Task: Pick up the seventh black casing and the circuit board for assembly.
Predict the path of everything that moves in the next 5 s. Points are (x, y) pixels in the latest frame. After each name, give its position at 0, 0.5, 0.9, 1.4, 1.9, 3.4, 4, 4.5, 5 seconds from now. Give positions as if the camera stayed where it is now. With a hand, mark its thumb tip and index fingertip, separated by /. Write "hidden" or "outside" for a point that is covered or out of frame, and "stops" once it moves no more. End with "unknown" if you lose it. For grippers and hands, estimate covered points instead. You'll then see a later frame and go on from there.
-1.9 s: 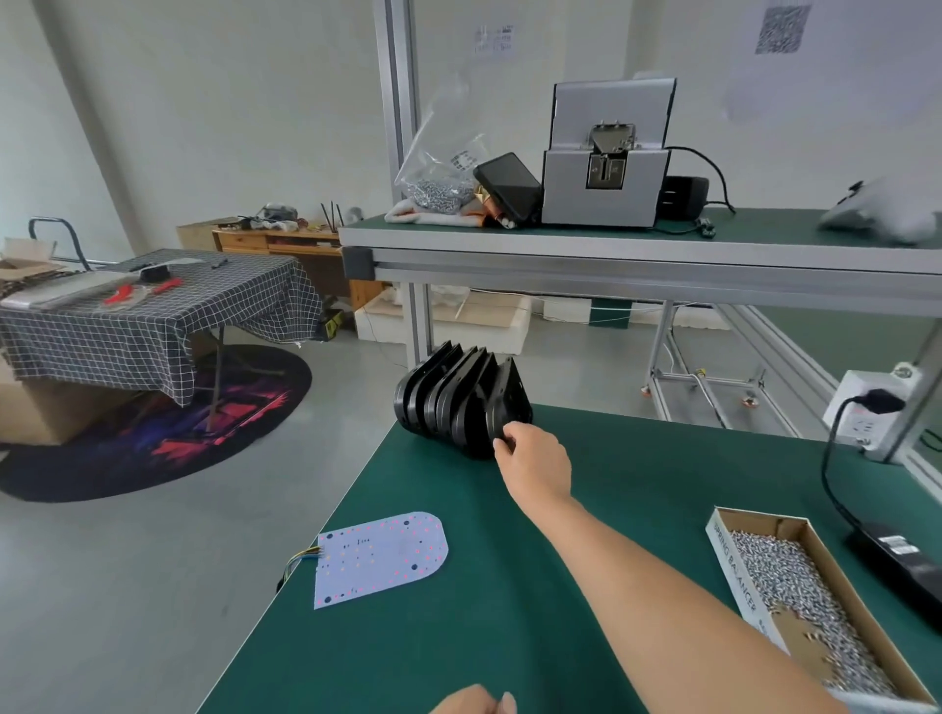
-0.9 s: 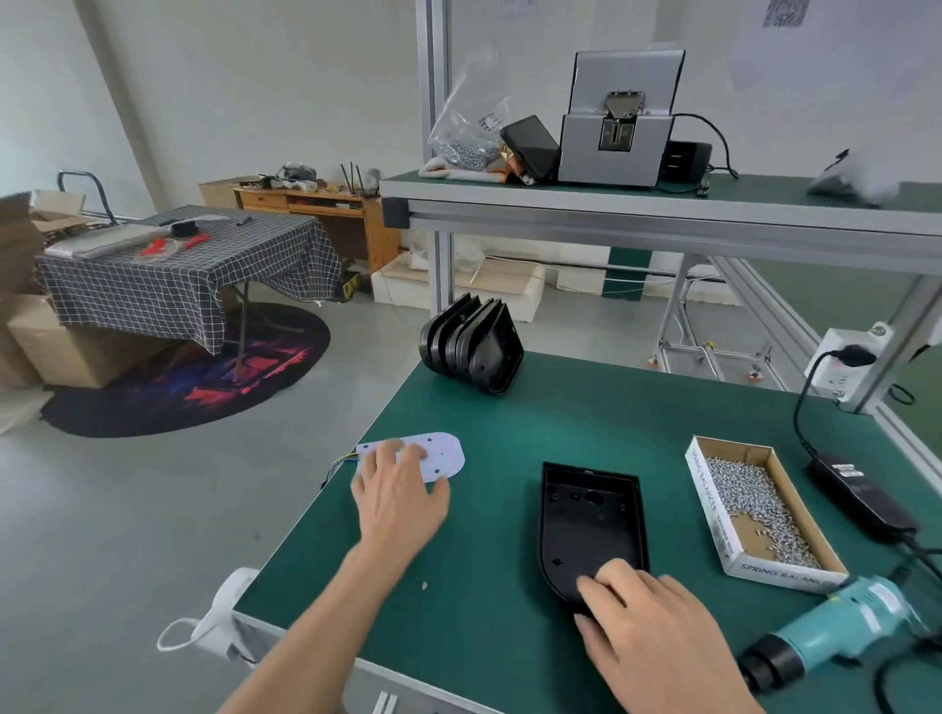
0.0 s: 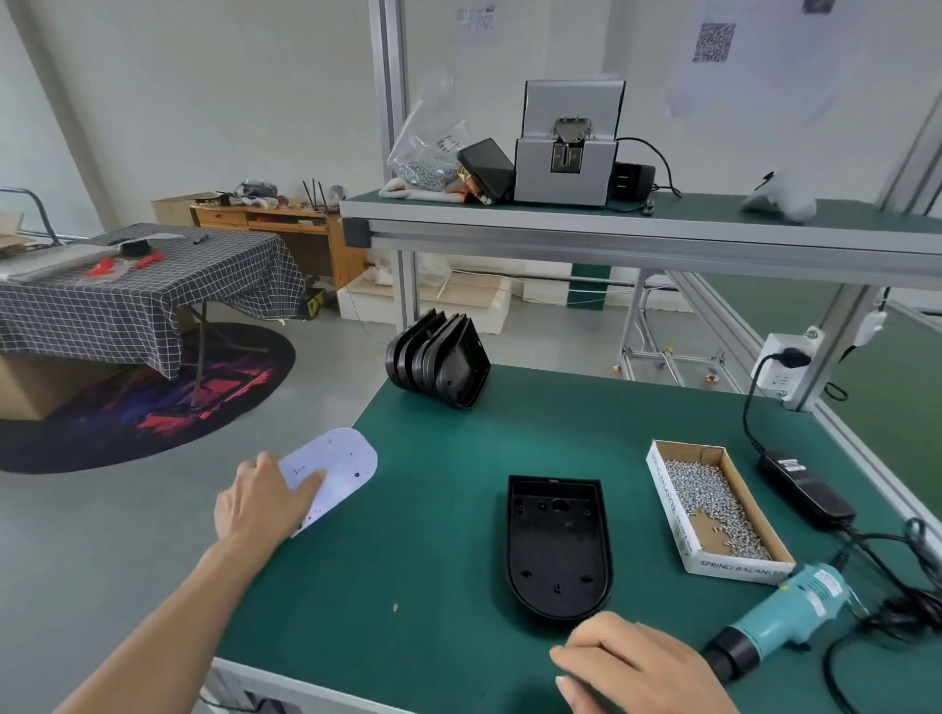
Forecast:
black plastic casing: (558, 545) (558, 545) (558, 545) (558, 545) (558, 545) (558, 545) (573, 543) (576, 541) (585, 556)
white LED circuit board with cable: (321, 476) (457, 520) (539, 571) (813, 504) (700, 497) (752, 470) (717, 476) (751, 457) (782, 474)
left hand: (317, 471)/(277, 482) (454, 477)/(448, 428) (377, 484)/(407, 432) (270, 538)/(266, 553) (324, 489)/(307, 519) (524, 518)/(480, 503) (528, 518)/(524, 522) (546, 517)/(539, 516) (551, 531)/(546, 524)
right hand: (567, 668)/(561, 673) (468, 523)/(472, 452) (577, 522)/(583, 556) (850, 481)/(764, 474) (691, 519)/(675, 475) (704, 477)/(709, 457) (678, 480)/(688, 455) (692, 458)/(722, 437) (726, 471)/(737, 446)

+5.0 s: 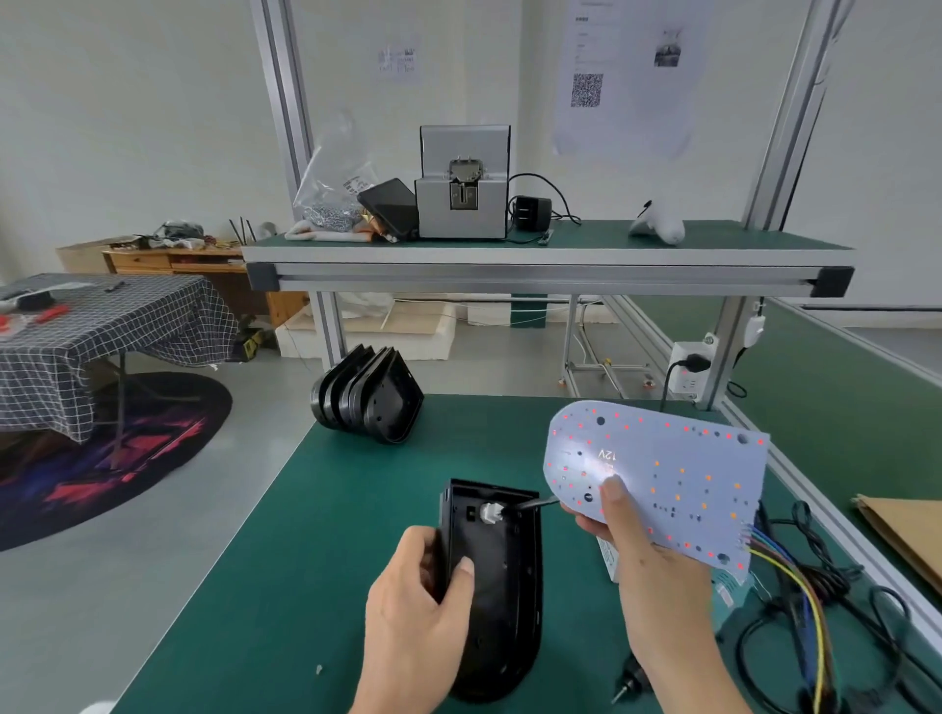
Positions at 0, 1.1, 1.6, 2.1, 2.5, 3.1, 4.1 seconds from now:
black plastic casing: (495, 586) (527, 614) (657, 443) (534, 558) (486, 539) (497, 526) (472, 544)
white LED circuit board with cable: (656, 481) (582, 537) (724, 393) (566, 466) (548, 483) (562, 577) (540, 632)
left hand: (468, 563)/(460, 557) (483, 579)/(513, 538) (326, 561)/(336, 588) (494, 507)/(498, 437) unknown
right hand: (610, 485)/(622, 459) (559, 559)/(572, 516) (690, 412)/(653, 388) (535, 495)/(545, 456) (543, 507)/(531, 503) (568, 581)/(548, 543) (494, 463)/(500, 455)

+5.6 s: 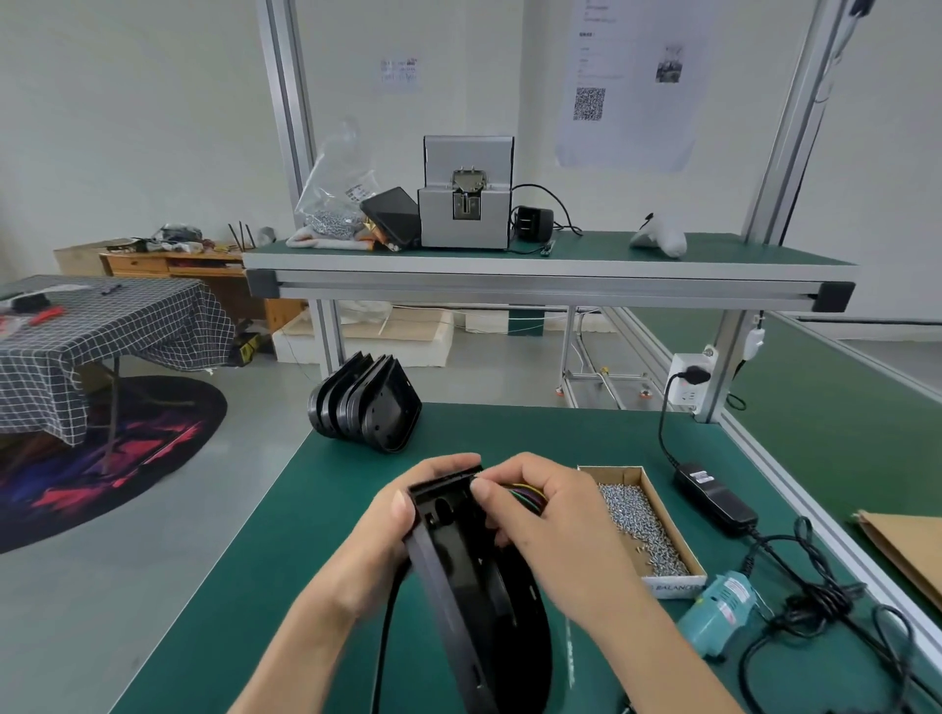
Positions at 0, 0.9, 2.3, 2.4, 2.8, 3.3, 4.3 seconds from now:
black plastic casing: (483, 589) (485, 591) (486, 587) (481, 572) (475, 571) (488, 555) (523, 595)
white LED circuit board with cable: (567, 655) (545, 644) (528, 670) (558, 669) (572, 662) (554, 646) (524, 577)
left hand: (458, 493)/(478, 477) (468, 458)/(488, 427) (486, 488)/(495, 438) (460, 466)/(485, 441) (416, 435)/(474, 436) (446, 493)/(465, 465) (461, 489)/(502, 519)
right hand: (476, 485)/(475, 491) (477, 495)/(455, 492) (480, 518)/(454, 513) (509, 507)/(496, 477) (503, 544)/(488, 529) (535, 506)/(560, 564) (565, 504)/(574, 525)

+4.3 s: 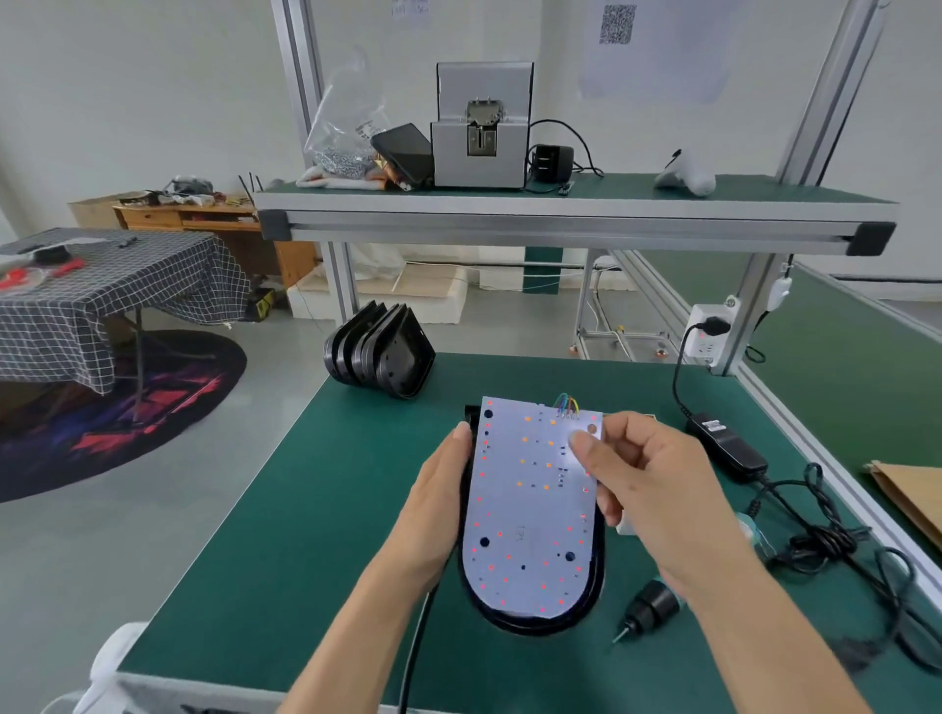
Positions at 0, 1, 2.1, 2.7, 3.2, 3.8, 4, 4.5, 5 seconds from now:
black plastic casing: (531, 523) (535, 521) (525, 530) (537, 537) (545, 541) (550, 544) (548, 548) (536, 551) (537, 519)
white LED circuit board with cable: (533, 505) (537, 518) (523, 528) (537, 535) (544, 538) (550, 543) (546, 548) (536, 551) (537, 521)
left hand: (473, 424)/(512, 455) (447, 405)/(514, 428) (489, 447)/(491, 430) (501, 451)/(496, 440) (518, 473)/(507, 447) (529, 477)/(515, 447) (526, 479)/(516, 449) (495, 444)/(497, 453) (493, 437)/(500, 422)
right hand: (575, 439)/(583, 458) (581, 456)/(551, 441) (542, 482)/(536, 453) (555, 464)/(549, 467) (569, 464)/(594, 524) (580, 473)/(555, 481) (567, 459)/(561, 493) (552, 464)/(596, 525) (552, 453)/(544, 484)

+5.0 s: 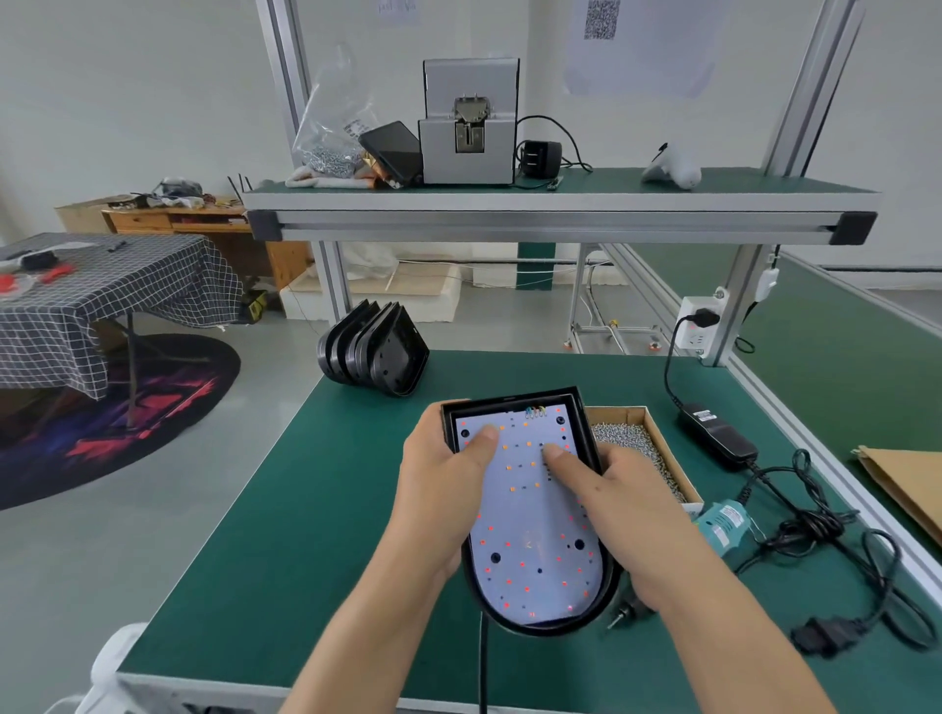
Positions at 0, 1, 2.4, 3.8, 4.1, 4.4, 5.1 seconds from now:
black plastic casing: (530, 509) (539, 488) (539, 501) (548, 556) (552, 557) (548, 552) (538, 558)
white LED circuit board with cable: (530, 511) (536, 489) (537, 501) (547, 556) (550, 557) (548, 551) (538, 555)
left hand: (485, 430)/(492, 415) (503, 418)/(498, 389) (498, 426)/(497, 402) unknown
right hand: (544, 444)/(536, 475) (558, 429)/(547, 457) (563, 420)/(607, 485) (569, 458)/(597, 509) (573, 448)/(627, 512) (564, 444)/(626, 508) (556, 449)/(601, 517)

